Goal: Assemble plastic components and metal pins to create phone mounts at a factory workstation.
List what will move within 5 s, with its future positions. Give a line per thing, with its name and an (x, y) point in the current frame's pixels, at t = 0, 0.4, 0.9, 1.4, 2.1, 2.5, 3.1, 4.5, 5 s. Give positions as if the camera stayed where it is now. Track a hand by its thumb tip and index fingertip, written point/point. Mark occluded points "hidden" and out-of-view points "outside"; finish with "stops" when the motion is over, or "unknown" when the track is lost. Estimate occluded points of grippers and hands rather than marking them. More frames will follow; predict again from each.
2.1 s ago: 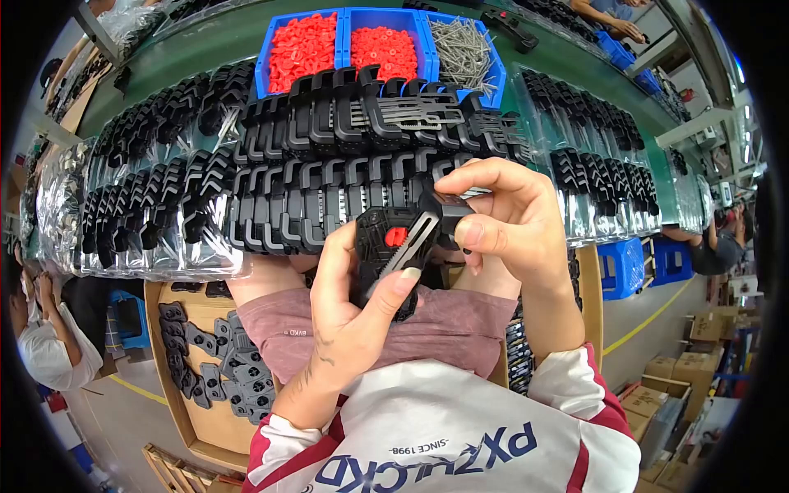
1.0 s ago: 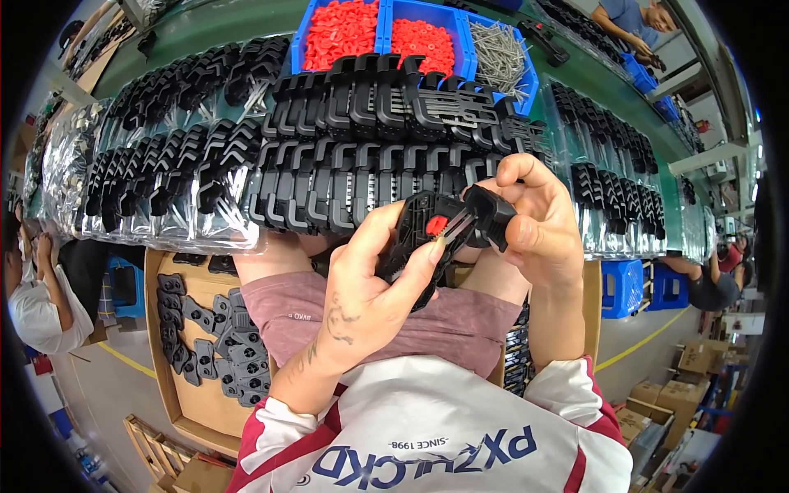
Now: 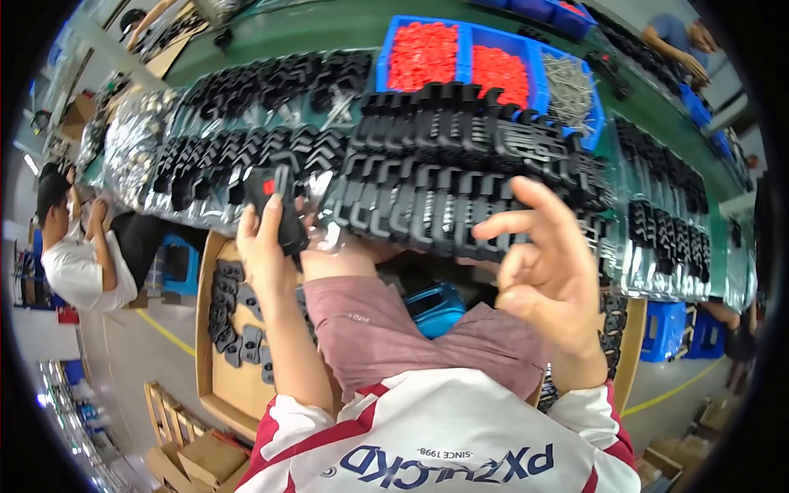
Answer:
black phone mount base with red latch: (274, 211) (251, 221) (450, 270) (478, 296) (478, 286) (478, 305) (432, 252) (434, 217) (470, 246)
black corner clamp with slotted metal arm: (279, 176) (237, 178) (541, 265) (550, 295) (544, 286) (543, 307) (475, 177) (481, 123) (527, 175)
black corner clamp with slotted metal arm: hidden hidden hidden (532, 195) (500, 232) (488, 262) (387, 184) (378, 138) (420, 182)
black bottom clamp with toothed metal plate: hidden hidden hidden hidden hidden hidden hidden (445, 258) (472, 280)
left hand: (269, 201)/(268, 200) (246, 221)/(238, 204) (461, 290)/(452, 246) (477, 311)/(484, 287) (479, 305)/(485, 283) (479, 304)/(484, 294) (425, 230)/(430, 216) (420, 249)/(423, 214) (454, 297)/(454, 235)
right hand: (491, 302)/(516, 182) (463, 320)/(448, 252) (520, 282)/(515, 224) (565, 200)/(534, 160) (524, 253)/(508, 207) (502, 285)/(485, 233) (513, 154)/(511, 124) (486, 306)/(481, 302) (493, 278)/(510, 170)

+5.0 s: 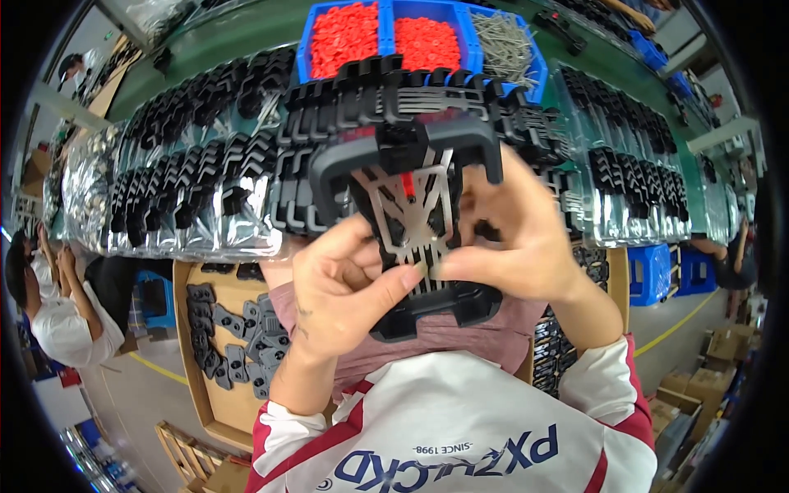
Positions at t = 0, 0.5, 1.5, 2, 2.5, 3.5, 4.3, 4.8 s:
black phone mount base with red latch: (413, 226) (385, 240) (363, 260) (373, 239) (407, 235) (413, 235) (412, 232) (414, 228)
black corner clamp with slotted metal arm: (466, 137) (400, 149) (395, 156) (401, 135) (436, 133) (423, 149) stops
black corner clamp with slotted metal arm: (345, 166) (299, 180) (287, 206) (298, 186) (342, 164) (362, 166) stops
black bottom clamp with toothed metal plate: (422, 263) (399, 279) (381, 301) (390, 280) (417, 275) (423, 298) stops
small red plastic gear: hidden hidden hidden hidden (447, 207) (396, 261) (397, 256) (401, 256)
left hand: (408, 284)/(394, 217) (377, 284)/(259, 182) (362, 314)/(251, 217) (372, 294)/(264, 200) (400, 283)/(292, 184) (403, 293)/(308, 180) (405, 284)/(312, 177) (409, 283)/(311, 176)
right hand: (444, 258)/(445, 135) (402, 262)/(396, 146) (424, 48)/(427, 46) (460, 46)/(449, 39) (438, 245)/(440, 207) (399, 281)/(403, 241) (417, 258)/(410, 240) (421, 262)/(414, 242)

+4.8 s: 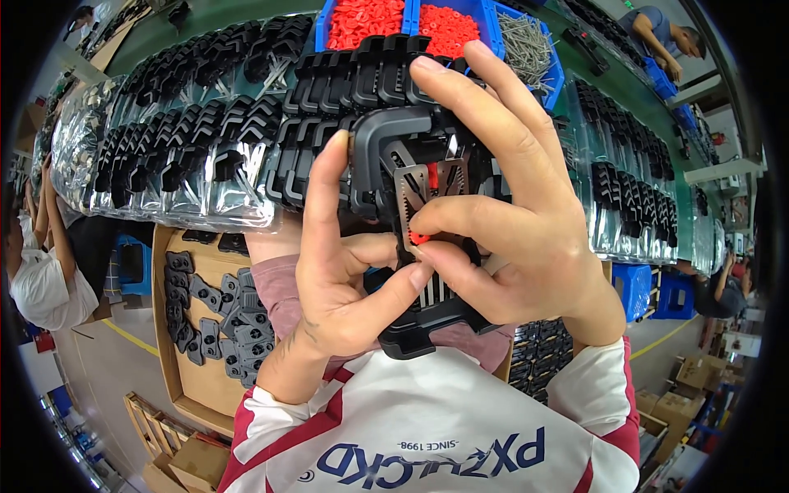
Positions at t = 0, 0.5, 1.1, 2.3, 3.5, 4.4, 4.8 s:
black phone mount base with red latch: (434, 210) (437, 212) (436, 213) (432, 225) (368, 223) (347, 209) (389, 196)
black corner clamp with slotted metal arm: (456, 127) (460, 128) (461, 126) (488, 122) (402, 110) (363, 90) (400, 78)
black corner clamp with slotted metal arm: (385, 133) (387, 133) (389, 136) (376, 132) (291, 140) (264, 131) (296, 121)
black bottom clamp with toothed metal plate: (435, 281) (439, 280) (439, 279) (438, 268) (381, 267) (365, 256) (412, 239)
small red plastic gear: (419, 237) (421, 237) (420, 236) (414, 241) (350, 237) (332, 223) (375, 213)
left hand: (420, 267)/(330, 141) (418, 269)/(330, 139) (419, 269)/(329, 142) (420, 278)/(317, 145) (356, 272)/(255, 160) (342, 259)/(245, 158) (389, 254)/(271, 156)
right hand: (438, 246)/(436, 223) (441, 245)/(435, 227) (440, 246)/(433, 228) (480, 256)/(460, 169) (449, 36)/(447, 22) (529, 11)/(522, 4) (468, 273)/(492, 263)

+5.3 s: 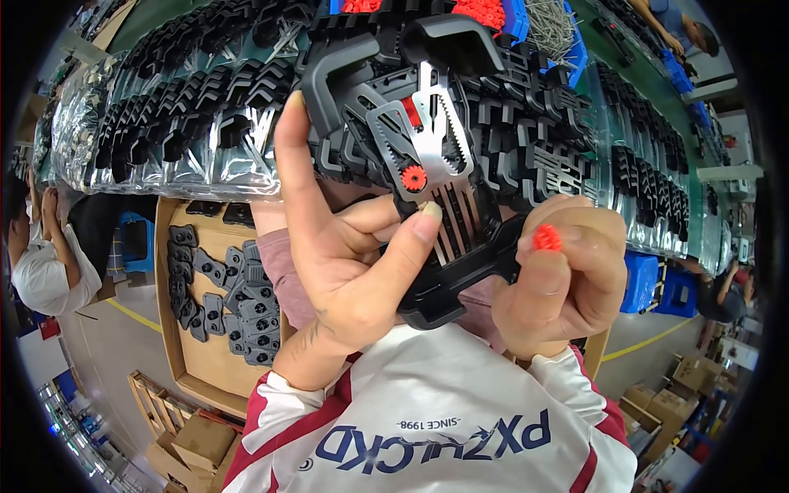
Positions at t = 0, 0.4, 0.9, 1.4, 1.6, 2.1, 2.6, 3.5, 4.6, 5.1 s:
black phone mount base with red latch: (429, 160) (437, 201) (456, 211) (437, 223) (439, 220) (447, 220) (425, 206) (399, 219) (361, 197) (384, 174)
black corner clamp with slotted metal arm: (459, 35) (494, 77) (518, 101) (501, 116) (502, 115) (512, 113) (480, 99) (430, 117) (356, 96) (394, 55)
black corner clamp with slotted metal arm: (332, 70) (356, 90) (390, 102) (342, 129) (349, 127) (351, 132) (326, 126) (297, 150) (270, 137) (279, 101)
black bottom clamp with toothed metal plate: (449, 211) (446, 254) (459, 262) (448, 275) (451, 270) (459, 269) (440, 254) (421, 266) (389, 242) (417, 221)
small red plastic gear: (414, 177) (417, 217) (434, 226) (415, 242) (418, 237) (426, 241) (404, 225) (380, 236) (347, 211) (368, 188)
small red plastic gear: (546, 239) (493, 201) (479, 222) (468, 234) (470, 229) (472, 227) (450, 214) (423, 224) (382, 197) (410, 172)
thin metal coil spring: hidden hidden hidden hidden hidden hidden hidden hidden (566, 2) (604, 16)
left hand: (419, 223)/(284, 116) (415, 258)/(309, 121) (431, 275)/(333, 117) (415, 265)/(289, 131) (413, 265)/(291, 131) (417, 273)/(285, 132) (397, 259)/(280, 135) (375, 265)/(258, 159) (366, 239)/(253, 155) (378, 221)/(251, 129)
right hand: (517, 235)/(555, 224) (519, 206)/(515, 202) (496, 238)/(499, 228) (480, 238)/(479, 220) (482, 235)/(487, 222) (472, 239)/(499, 237) (476, 225)/(485, 221) (565, 15)/(562, 8) (581, 12)/(572, 7) (609, 15)/outside

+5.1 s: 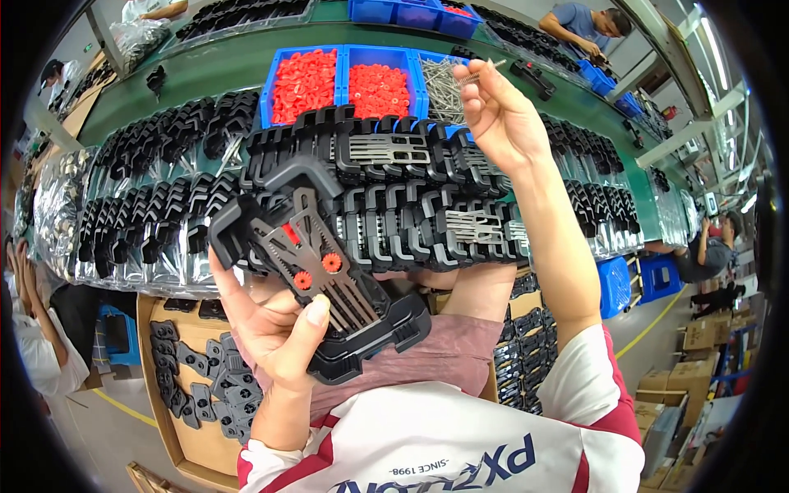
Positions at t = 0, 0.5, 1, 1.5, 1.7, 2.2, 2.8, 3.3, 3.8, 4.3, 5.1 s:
black phone mount base with red latch: (313, 267) (328, 246) (327, 231) (340, 224) (344, 224) (348, 222) (353, 219) (354, 220) (347, 218) (355, 219) (379, 249)
black corner clamp with slotted metal arm: (304, 174) (324, 147) (328, 132) (357, 130) (360, 131) (362, 128) (368, 125) (370, 125) (364, 120) (375, 123) (409, 167)
black corner clamp with slotted metal arm: (229, 223) (243, 200) (249, 179) (274, 164) (282, 163) (289, 159) (295, 156) (303, 159) (276, 152) (286, 152) (316, 194)
black bottom clamp with toothed metal plate: (344, 298) (355, 279) (354, 268) (357, 264) (359, 264) (363, 262) (368, 255) (364, 252) (366, 259) (371, 258) (393, 283)
small red plastic gear: (303, 280) (316, 261) (317, 246) (330, 239) (335, 239) (340, 237) (344, 234) (345, 236) (335, 232) (343, 234) (365, 261)
small red plastic gear: (332, 263) (346, 242) (346, 227) (357, 223) (360, 222) (365, 220) (367, 216) (368, 217) (364, 218) (372, 219) (397, 249)
thin metal coil spring: (481, 73) (453, 124) (468, 154) (377, 273) (376, 271) (366, 255) (379, 265) (367, 260) (367, 264) (371, 260) (390, 288)
thin metal coil spring: hidden hidden (438, 186) (417, 264) (415, 267) (421, 273) (427, 281) (439, 263) (452, 242) (393, 259) (402, 283)
left hand: (313, 303)/(213, 244) (329, 290)/(222, 225) (327, 276)/(222, 216) (340, 272)/(244, 197) (340, 272)/(248, 199) (343, 270)/(261, 195) (347, 266)/(264, 195) (349, 269)/(262, 198) (340, 264)/(250, 187) (347, 267)/(252, 186) (367, 288)/(282, 202)
right hand: (484, 70)/(468, 60) (484, 115)/(463, 109) (456, 162)/(438, 142) (377, 285)/(370, 242) (376, 283)/(377, 251) (382, 281)/(391, 278) (381, 282)/(400, 279) (385, 279)/(374, 256) (422, 260)/(421, 228) (394, 280)/(387, 253) (432, 270)/(433, 207)

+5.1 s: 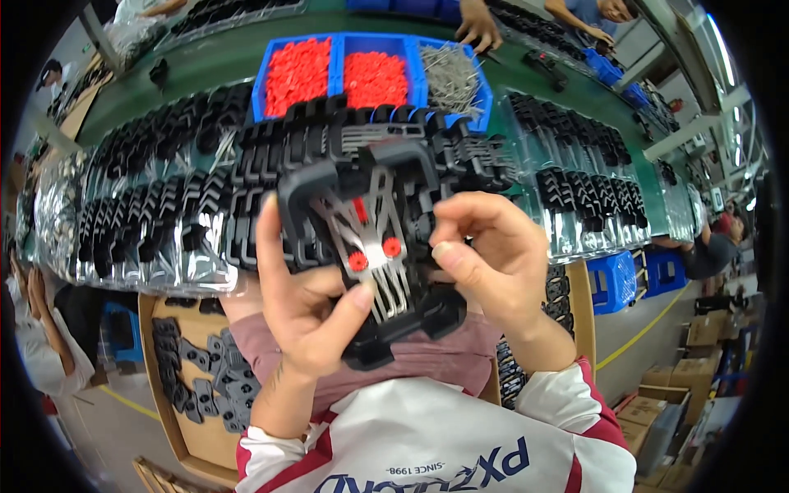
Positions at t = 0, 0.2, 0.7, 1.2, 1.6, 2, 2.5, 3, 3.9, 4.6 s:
black phone mount base with red latch: (372, 248) (411, 269) (439, 286) (426, 317) (434, 304) (425, 305) (426, 301) (397, 276) (321, 284) (366, 297)
black corner clamp with slotted metal arm: (404, 159) (452, 191) (479, 213) (443, 259) (441, 256) (430, 258) (436, 255) (390, 218) (336, 218) (408, 267)
black corner clamp with slotted metal arm: (304, 190) (357, 211) (397, 226) (386, 270) (401, 257) (383, 269) (381, 270) (337, 247) (306, 325) (375, 362)
black bottom clamp with toothed metal plate: (387, 285) (420, 306) (443, 322) (435, 344) (443, 334) (438, 333) (440, 326) (422, 302) (332, 264) hidden
small red plastic gear: (357, 261) (396, 281) (424, 297) (417, 322) (427, 309) (418, 312) (419, 309) (393, 288) hidden hidden
small red plastic gear: (392, 248) (429, 272) (455, 290) (436, 319) (444, 306) (437, 307) (438, 303) (413, 274) hidden hidden
thin metal coil spring: (383, 290) (416, 309) (438, 325) (432, 347) (440, 335) (434, 334) (437, 327) (420, 307) (379, 252) hidden
thin metal coil spring: (397, 285) (428, 306) (451, 324) (441, 346) (448, 333) (443, 331) (447, 323) (429, 299) (381, 241) hidden
black plastic cover plate: hidden hidden hidden hidden hidden (514, 281) (555, 301) (603, 282) (449, 274) (445, 308)
left hand: (359, 289)/(270, 198) (391, 308)/(313, 205) (418, 325)/(351, 230) (406, 341)/(390, 281) (429, 328)/(418, 272) (418, 333)/(404, 281) (418, 328)/(420, 289) (398, 306)/(393, 272) (355, 272)/(339, 253) (388, 294)/(363, 243)
right hand: (429, 271)/(430, 204) (443, 285)/(442, 204) (456, 307)/(468, 209) (456, 338)/(480, 256) (529, 289)/(530, 283) (533, 278)/(532, 281) (551, 315)/(547, 307) (618, 301)/(605, 271) (388, 299)/(449, 205) (389, 284)/(413, 212)

